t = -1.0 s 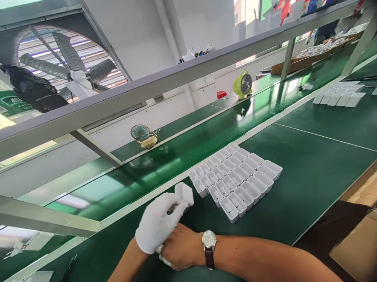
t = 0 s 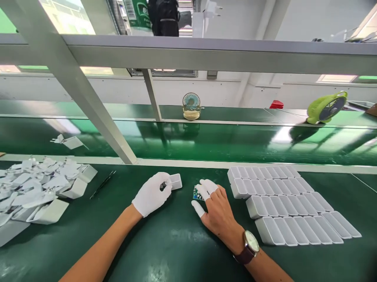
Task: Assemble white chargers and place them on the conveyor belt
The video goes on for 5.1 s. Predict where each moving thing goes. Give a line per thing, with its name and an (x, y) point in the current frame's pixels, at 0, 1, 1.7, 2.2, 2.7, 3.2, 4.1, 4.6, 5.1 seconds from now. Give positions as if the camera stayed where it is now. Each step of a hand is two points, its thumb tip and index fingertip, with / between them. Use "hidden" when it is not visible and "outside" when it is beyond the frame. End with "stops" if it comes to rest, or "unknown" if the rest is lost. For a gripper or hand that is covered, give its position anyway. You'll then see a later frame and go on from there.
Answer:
white charger shell: (175, 182) (179, 193) (181, 196) (182, 198) (182, 199) (182, 198) (185, 201) (191, 198) (189, 201)
circuit board with white plug cap: (199, 193) (196, 191) (188, 196) (187, 198) (187, 198) (188, 198) (190, 203) (190, 194) (184, 191)
left hand: (168, 185)/(168, 187) (178, 199)/(181, 176) (180, 199)/(184, 182) (181, 199)/(186, 183) (181, 198)/(186, 184) (182, 198)/(187, 184) (184, 202)/(189, 185) (186, 200)/(187, 193) (186, 197)/(189, 194)
right hand: (198, 201)/(197, 187) (203, 198)/(200, 181) (197, 206)/(193, 190) (196, 207)/(191, 193) (197, 207)/(191, 193) (197, 207)/(191, 192) (194, 210)/(190, 194) (198, 202)/(192, 191) (196, 206)/(185, 197)

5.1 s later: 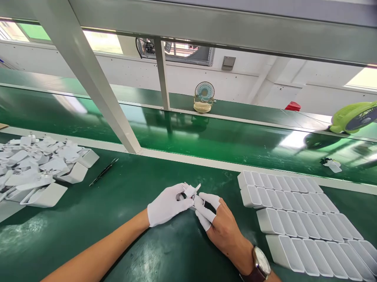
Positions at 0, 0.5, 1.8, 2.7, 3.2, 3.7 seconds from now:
white charger shell: (195, 202) (190, 211) (178, 216) (196, 211) (196, 219) (194, 217)
circuit board with white plug cap: (192, 192) (188, 200) (171, 210) (202, 196) hidden hidden
left hand: (194, 200)/(196, 196) (196, 201)/(196, 196) (192, 188)/(192, 178) (197, 205)/(194, 181) (198, 214)/(200, 190) (197, 216)/(201, 189)
right hand: (204, 211)/(194, 201) (201, 210)/(192, 202) (200, 208)/(200, 191) (207, 198)/(204, 189) (206, 197)/(194, 202) (206, 197)/(194, 197)

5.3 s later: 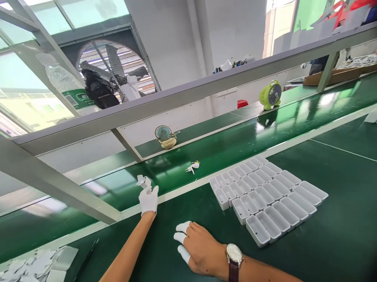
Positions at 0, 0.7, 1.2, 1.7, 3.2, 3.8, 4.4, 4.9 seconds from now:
white charger shell: (146, 183) (9, 240) stops
circuit board with white plug cap: (140, 181) outside stops
white charger shell: (221, 199) (221, 199) (221, 199) (222, 198) (167, 219) (170, 219) (172, 221) (173, 223)
circuit board with white plug cap: (193, 167) (188, 171) (197, 203) (184, 203) (186, 213) (192, 213) (186, 214) (182, 218)
left hand: (163, 185)/(159, 184) (185, 172)/(181, 169) (190, 201)/(188, 195) (224, 210)/(222, 211) (167, 226)/(163, 209) (173, 230)/(161, 207) (173, 231)/(166, 210) (172, 231)/(167, 211)
right hand: (181, 249)/(176, 240) (181, 256)/(182, 245) (181, 255)/(180, 245) (187, 243)/(180, 236) (190, 221)/(180, 213) (198, 218)/(192, 204) (192, 221)/(182, 207) (190, 225)/(181, 208)

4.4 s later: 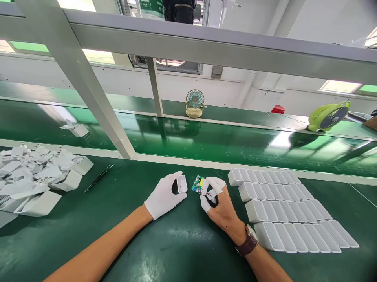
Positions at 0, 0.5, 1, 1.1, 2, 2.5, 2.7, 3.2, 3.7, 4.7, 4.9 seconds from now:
white charger shell: (181, 184) (183, 187) (183, 191) stops
circuit board with white plug cap: (200, 186) (198, 187) (193, 193) stops
left hand: (182, 193)/(180, 173) (182, 193)/(183, 175) (180, 193)/(187, 178) (181, 193)/(188, 179) (180, 196)/(190, 181) (180, 198)/(190, 183) (179, 198)/(190, 183) (182, 199)/(189, 182) (185, 202)/(188, 184) stops
right hand: (207, 196)/(205, 180) (206, 198)/(207, 181) (203, 202)/(200, 186) stops

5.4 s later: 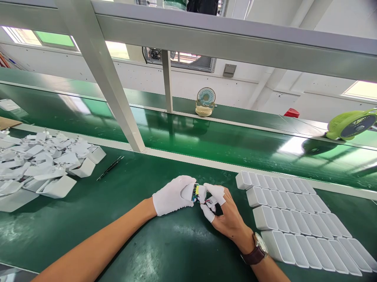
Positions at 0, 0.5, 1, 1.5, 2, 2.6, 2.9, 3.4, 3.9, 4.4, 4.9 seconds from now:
white charger shell: (188, 192) (188, 192) (188, 192) (188, 193) (197, 196) (197, 195) (197, 195) (198, 196) (197, 195) (197, 195) (191, 195)
circuit board with white plug cap: (199, 193) (199, 193) (199, 193) (198, 194) (201, 195) (200, 187) (198, 189) (195, 188) (195, 183) (197, 184) (194, 185)
left hand: (189, 203)/(195, 182) (190, 203)/(195, 183) (191, 202)/(196, 183) (192, 204)/(195, 182) (198, 202)/(199, 196) (196, 191)/(198, 187) (198, 190)/(199, 185) (196, 195)/(198, 185) (199, 189)/(201, 184) (199, 191)/(201, 181) (196, 203)/(202, 185)
right hand: (208, 203)/(206, 185) (208, 203)/(206, 184) (206, 204)/(206, 185) (205, 204)/(205, 184) (205, 205)/(210, 184) (204, 204)/(196, 192) (204, 203)/(195, 194) (204, 203)/(195, 194) (204, 203)/(195, 192) (204, 203)/(196, 192) (201, 204)/(193, 193)

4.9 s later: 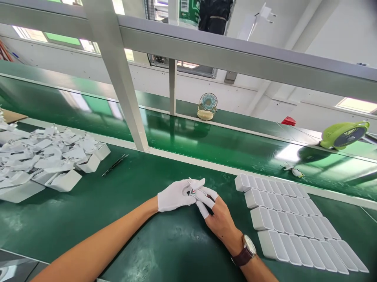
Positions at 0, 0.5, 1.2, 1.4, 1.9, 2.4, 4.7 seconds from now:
white charger shell: (194, 193) (194, 192) (195, 196) (197, 196) (202, 192) (201, 196) (178, 141)
circuit board with white plug cap: (196, 184) (197, 183) (195, 188) (195, 187) (205, 179) hidden (174, 135)
left hand: (198, 201)/(203, 184) (199, 194)/(201, 180) (195, 182)/(196, 179) (195, 181)/(196, 179) (200, 205)/(198, 177) (197, 204)/(202, 187) (179, 143)/(176, 143)
right hand: (202, 202)/(195, 191) (202, 203)/(195, 191) (201, 204)/(195, 192) (199, 203)/(197, 189) (208, 190)/(203, 185) (207, 192)/(198, 195) (200, 206)/(201, 190)

